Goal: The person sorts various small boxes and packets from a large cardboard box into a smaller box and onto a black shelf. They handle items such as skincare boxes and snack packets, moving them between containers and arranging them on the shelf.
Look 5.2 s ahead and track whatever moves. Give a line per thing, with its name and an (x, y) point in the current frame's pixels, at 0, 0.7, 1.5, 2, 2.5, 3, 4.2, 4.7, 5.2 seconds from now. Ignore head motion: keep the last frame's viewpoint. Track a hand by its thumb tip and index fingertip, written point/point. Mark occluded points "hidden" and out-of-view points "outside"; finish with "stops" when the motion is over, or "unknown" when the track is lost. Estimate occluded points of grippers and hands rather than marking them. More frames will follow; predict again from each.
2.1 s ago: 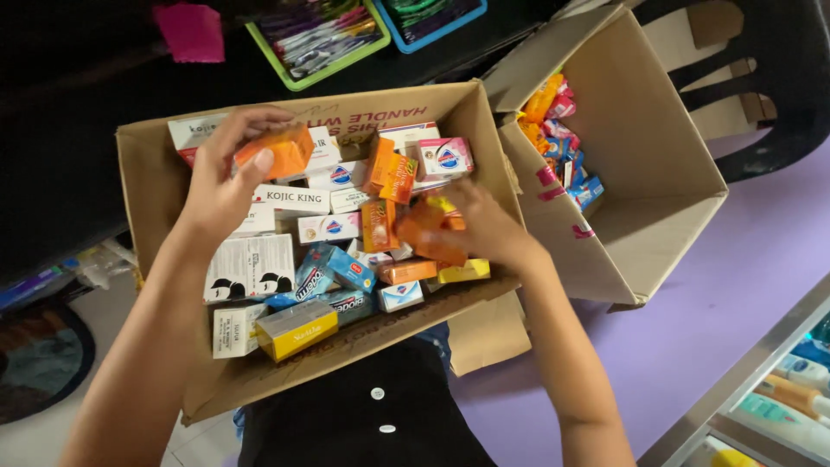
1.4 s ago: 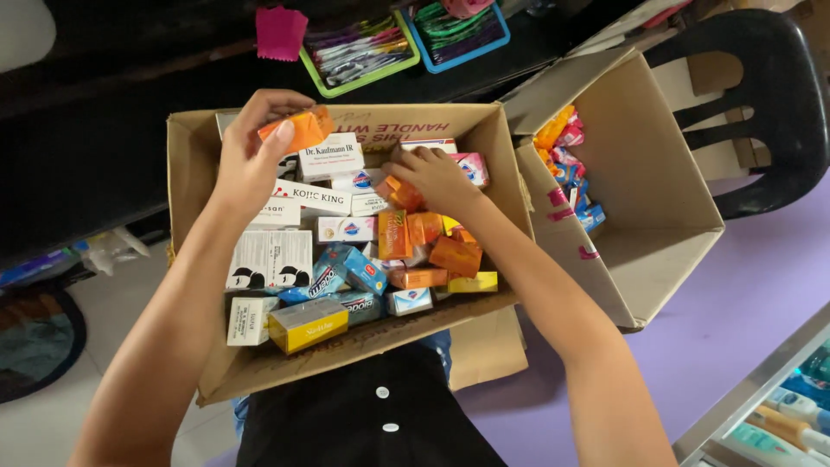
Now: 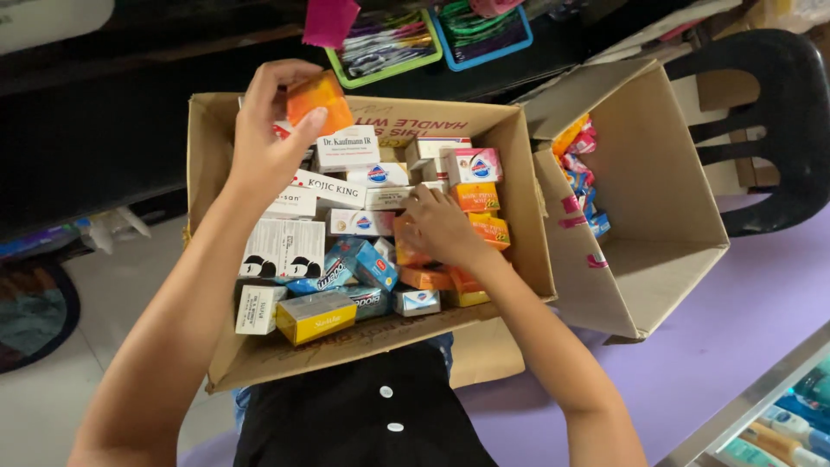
orange wrapped soap bar: (319, 104) (311, 111) (203, 200) (183, 229) (195, 232) (277, 259) (301, 260) (289, 257) (289, 257)
Kojie-san Save P15 twin pack: (281, 250) (329, 248) (423, 192) (414, 201) (425, 192) stops
blue Bioderm soap pack: hidden (275, 248) (275, 248) (275, 248) (280, 250) (419, 241) (544, 198) (547, 213) (537, 218)
blue Myra box: (375, 265) (375, 265) (375, 265) (375, 265) (375, 265) (375, 265) (375, 265) (372, 274) (326, 246)
left hand: (321, 110)/(311, 77) (328, 119)/(304, 77) (212, 211)/(204, 162) (206, 263)/(156, 188) (222, 268)/(171, 191) (281, 280)/(253, 212) (297, 273)/(285, 252) (348, 268)/(361, 255) (320, 256)/(312, 217)
right hand: (400, 238)/(401, 208) (363, 271)/(369, 209) (476, 208)/(467, 206) (405, 244)/(421, 191) (309, 278)/(317, 225) (435, 277)/(456, 211) (548, 237)/(592, 191) (548, 250)/(594, 211) (537, 253)/(582, 214)

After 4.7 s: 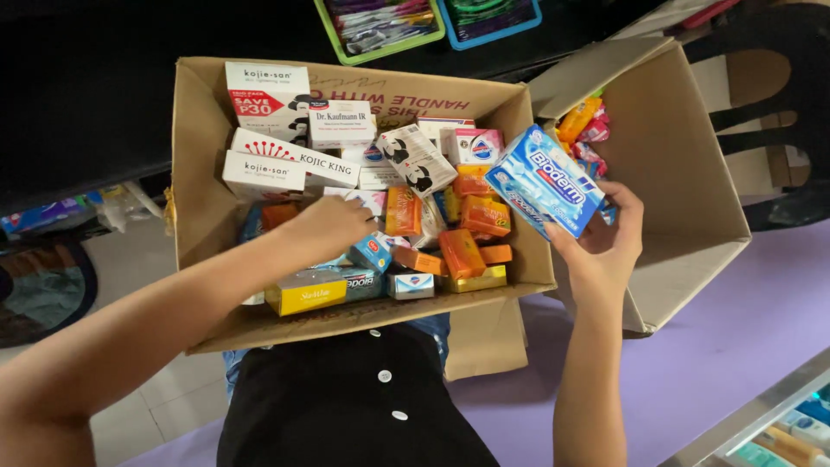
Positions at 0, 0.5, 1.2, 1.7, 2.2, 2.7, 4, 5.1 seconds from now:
Kojie-san Save P15 twin pack: (416, 160) (416, 160) (416, 160) (416, 160) (416, 160) (416, 160) (416, 160) (352, 202)
blue Bioderm soap pack: (545, 183) (535, 189) (552, 185) (549, 205) (548, 221) (536, 215) (650, 201) (599, 205)
blue Myra box: (371, 250) (321, 216) (263, 133) (328, 243) (328, 232) (318, 224) stops
yellow and silver soap box: (306, 293) (306, 293) (306, 293) (306, 293) (306, 293) (313, 282) (309, 251) (283, 288)
left hand: (347, 244)/(360, 231) (313, 225)/(308, 187) (245, 141)/(239, 126) (314, 232)/(316, 206) (309, 226)/(327, 203) (284, 297)/(309, 268) (301, 229)/(308, 205) (321, 199)/(347, 183)
right hand: (547, 226)/(599, 185) (537, 230)/(586, 190) (539, 230)/(605, 190) (557, 237)/(585, 215) (556, 251)/(566, 234) (541, 247)/(575, 226) (630, 251)/(709, 226) (581, 251)/(650, 219)

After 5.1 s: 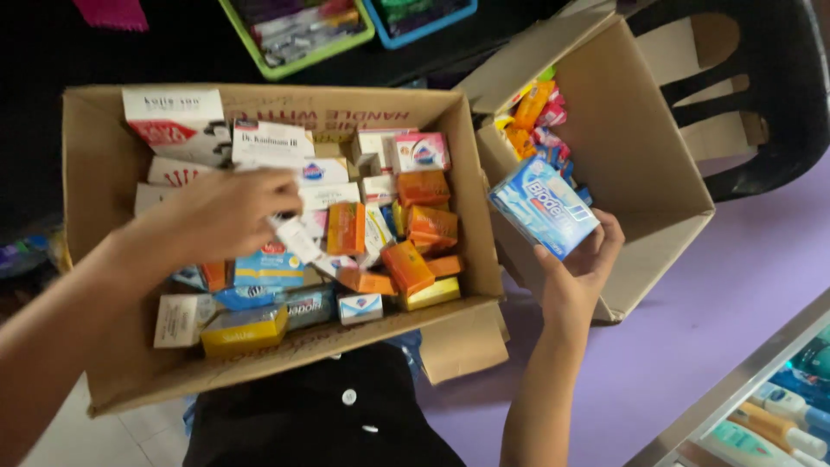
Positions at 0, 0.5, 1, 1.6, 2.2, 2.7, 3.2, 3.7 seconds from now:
Kojie-san Save P15 twin pack: (293, 235) (264, 230) (242, 240) (270, 207) (307, 162) (333, 198) (445, 139) (449, 150)
blue Bioderm soap pack: (543, 208) outside outside outside hidden hidden hidden hidden
Kojie-san Save P30 pack: (178, 123) (178, 123) (178, 123) (178, 123) (178, 123) (178, 123) (208, 110) (181, 110)
left hand: (272, 230)/(297, 210) (243, 234)/(259, 210) (226, 240)/(236, 223) (249, 232)/(254, 228) (273, 165)/(284, 129) (309, 183)/(331, 147) (189, 130)/(195, 77) (179, 135)/(165, 86)
right hand: (537, 251)/(600, 213) outside unknown

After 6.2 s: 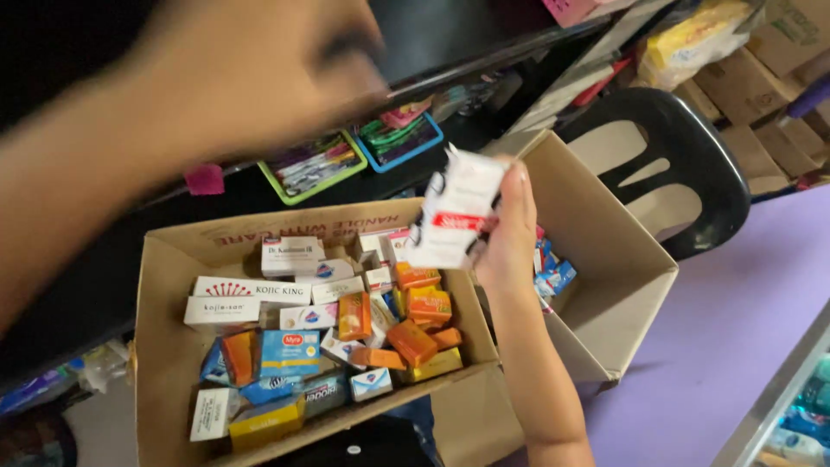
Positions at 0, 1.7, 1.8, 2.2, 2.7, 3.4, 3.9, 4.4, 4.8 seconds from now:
Kojie-san Save P15 twin pack: (456, 211) hidden hidden hidden hidden hidden hidden hidden outside
Kojic King value pack box: (253, 291) (253, 291) (253, 291) (253, 269) (253, 253) outside outside outside outside
Kojie-san pack with 50% sticker: (222, 311) (222, 311) (218, 300) (244, 293) (239, 313) (240, 312) (240, 306) (229, 293) (117, 247)
left hand: (333, 59)/(320, 58) (189, 311)/(173, 283) (209, 308)/(206, 280) (232, 306)/(237, 272) (230, 328)/(235, 296) (225, 333)/(229, 297) (215, 325)/(222, 299) (234, 319)/(228, 263) (121, 301)/(65, 214)

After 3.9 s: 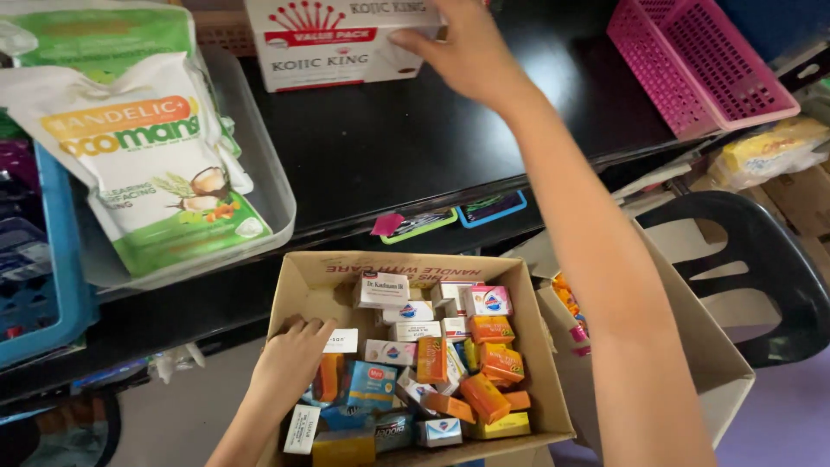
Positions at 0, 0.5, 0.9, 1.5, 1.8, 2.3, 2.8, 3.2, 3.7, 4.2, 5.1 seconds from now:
Kojic King value pack box: (340, 43) (392, 49) (406, 60) (494, 51) (441, 34) (432, 49) (387, 58) (324, 46) (332, 51) stops
Kojie-san pack with 50% sticker: (337, 341) (360, 331) (309, 286) (265, 301) (263, 305) (275, 296) (288, 301) (288, 305) (396, 246) (507, 65) (464, 33)
left hand: (310, 354)/(320, 331) (355, 355)/(358, 305) (297, 327)/(286, 254) (252, 336)/(223, 260) (247, 346)/(215, 270) (259, 338)/(222, 255) (272, 347)/(242, 260) (273, 357)/(250, 271) (400, 274)/(396, 192) (393, 262)/(390, 184) (325, 310)/(326, 269)
right hand: (398, 37)/outside (444, 70)/(461, 9) (464, 82)/(481, 30) (525, 74)/(556, 13) (479, 55)/outside (484, 74)/(498, 10) (451, 79)/(453, 18) (396, 58)/(418, 13) (462, 278)/(435, 209) (543, 92)/(531, 75) (477, 52)/(489, 16)

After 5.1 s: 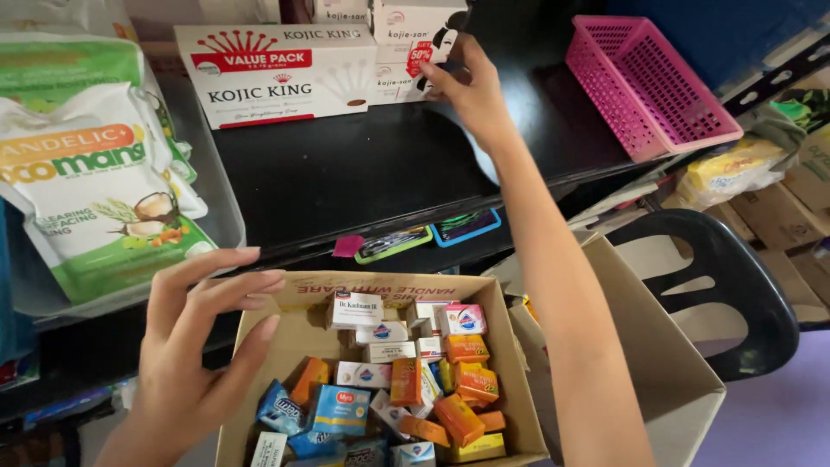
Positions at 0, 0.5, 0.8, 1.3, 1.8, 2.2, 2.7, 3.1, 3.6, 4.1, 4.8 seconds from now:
pink Safeguard soap box: (464, 319) (464, 319) (464, 319) (464, 319) (471, 303) (459, 312) (457, 312) (459, 315) (457, 320) (459, 322) (481, 319)
white Dr. Kaufmann soap box: (357, 310) (357, 310) (357, 310) (372, 290) (374, 298) (368, 306) (367, 308) (368, 310) (366, 309) (366, 311) (385, 341)
left hand: (269, 318)/(266, 277) (304, 334)/(310, 302) (360, 350)/(368, 327) (359, 308)/(372, 278) (349, 330)/(361, 290) (350, 342)/(372, 299) (349, 343)/(370, 300) (346, 345)/(369, 301) (345, 353)/(368, 302) (344, 352)/(366, 302) (390, 374)/(392, 311)
right hand: (424, 69)/(434, 36) (459, 147)/(487, 98) (496, 327)/(493, 308) (468, 361)/(470, 337) (479, 316)/(466, 287) (475, 326)/(460, 294) (474, 327)/(459, 296) (473, 330)/(460, 297) (468, 334)/(459, 300) (468, 336)/(459, 302) (458, 342)/(471, 294)

